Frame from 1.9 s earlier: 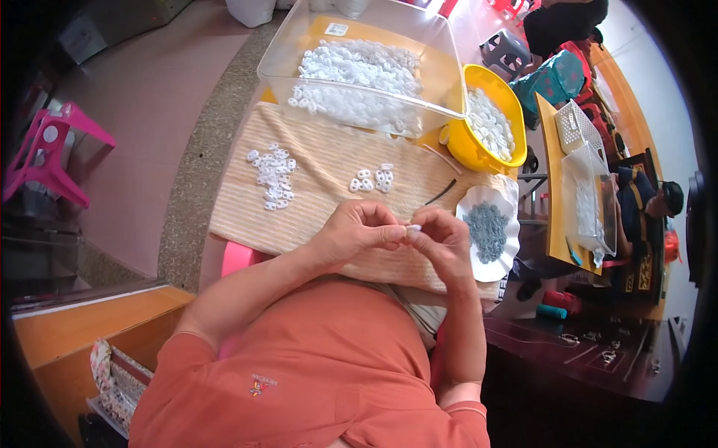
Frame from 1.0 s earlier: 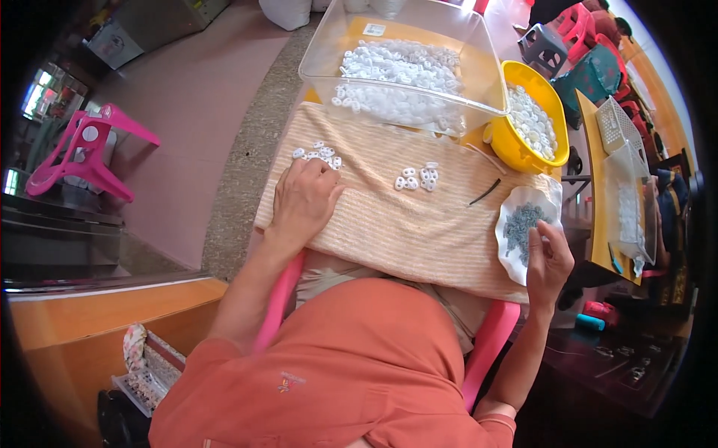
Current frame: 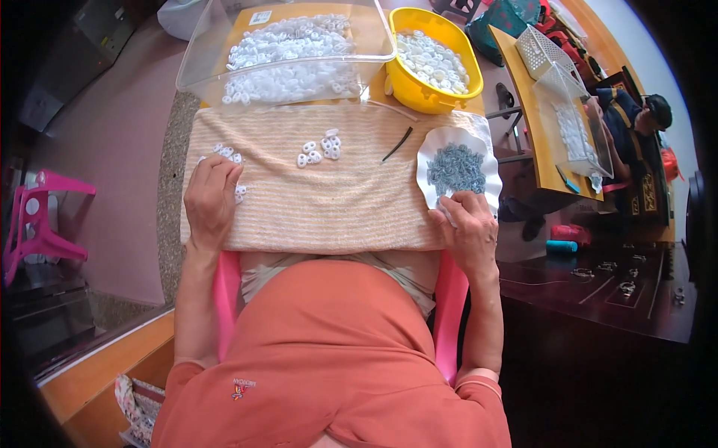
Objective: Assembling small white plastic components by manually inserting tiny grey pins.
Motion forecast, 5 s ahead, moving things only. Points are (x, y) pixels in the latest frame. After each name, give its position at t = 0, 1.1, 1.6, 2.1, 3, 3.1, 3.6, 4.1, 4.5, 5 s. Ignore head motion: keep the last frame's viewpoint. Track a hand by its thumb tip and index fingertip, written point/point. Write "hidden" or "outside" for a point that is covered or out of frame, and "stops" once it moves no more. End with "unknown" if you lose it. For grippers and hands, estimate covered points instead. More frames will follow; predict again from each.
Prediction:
left hand: (239, 169)/(233, 164) (290, 192)/(288, 187) (316, 209)/(316, 205) (341, 223)/(343, 220) (394, 228)/(398, 235) (395, 226)/(399, 233) (393, 227)/(394, 223) (397, 223)/(396, 222) (402, 219)/(404, 224) (402, 212)/(403, 217)
right hand: (439, 212)/(446, 201) (433, 212)/(437, 206) (433, 212)/(435, 209) (449, 207)/(454, 202) (403, 239)/(404, 231) (403, 231)/(403, 229) (409, 220)/(398, 232) (407, 226)/(405, 225) (408, 225)/(409, 221) (405, 231)/(410, 221)

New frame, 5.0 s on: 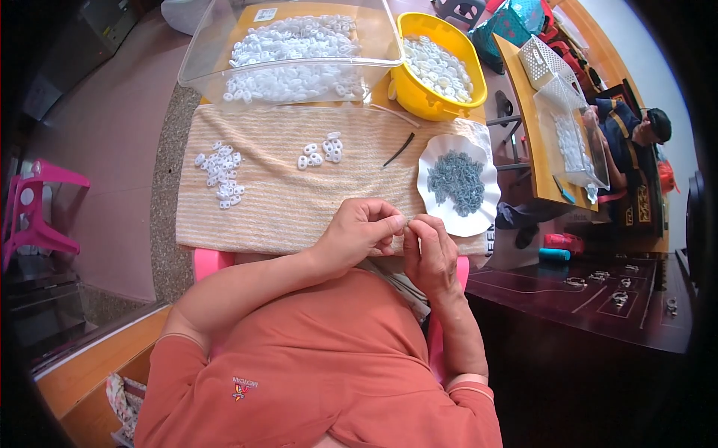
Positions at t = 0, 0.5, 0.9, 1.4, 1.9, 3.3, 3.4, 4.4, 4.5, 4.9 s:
tiny grey pin: (406, 221) (399, 215) (389, 208) (376, 199) (375, 201) (374, 222) (374, 222) (380, 210) stops
left hand: (402, 218)/(403, 223) (396, 211)/(396, 217) (372, 191)/(375, 199) (371, 198)/(375, 206) (370, 204)/(374, 208) (370, 217)/(372, 223) (369, 217)/(371, 222) (360, 209)/(365, 204) (365, 214)/(369, 209) (369, 219)/(376, 212)
right hand: (404, 237)/(409, 228) (404, 230)/(408, 216) (404, 193)/(405, 190) (379, 205)/(379, 198) (379, 209)/(378, 204) (381, 221)/(381, 220) (380, 222)/(380, 220) (384, 215)/(384, 210) stops

